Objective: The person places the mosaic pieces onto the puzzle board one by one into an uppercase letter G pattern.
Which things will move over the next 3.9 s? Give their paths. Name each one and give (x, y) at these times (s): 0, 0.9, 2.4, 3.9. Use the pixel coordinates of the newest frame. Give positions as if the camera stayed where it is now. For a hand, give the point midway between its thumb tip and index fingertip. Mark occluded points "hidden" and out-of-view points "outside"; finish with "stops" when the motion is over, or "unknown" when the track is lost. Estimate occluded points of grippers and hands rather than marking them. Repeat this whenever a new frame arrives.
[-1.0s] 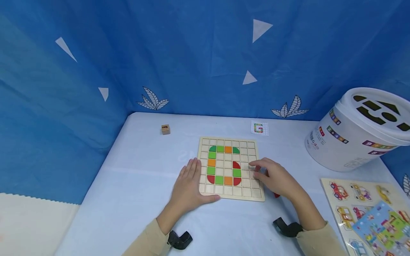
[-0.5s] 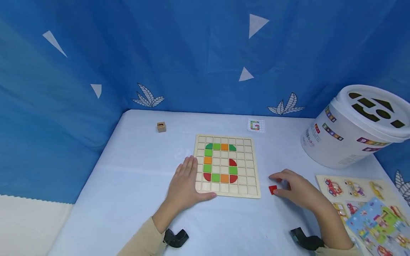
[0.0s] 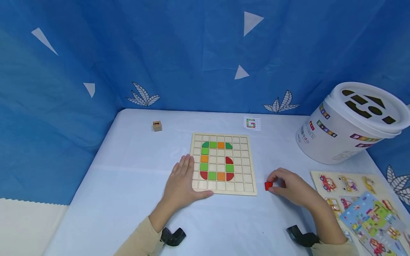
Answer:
red quarter-circle mosaic piece: (268, 186) (266, 175) (236, 158) (221, 160)
right hand: (269, 189) (263, 178) (235, 159) (221, 162)

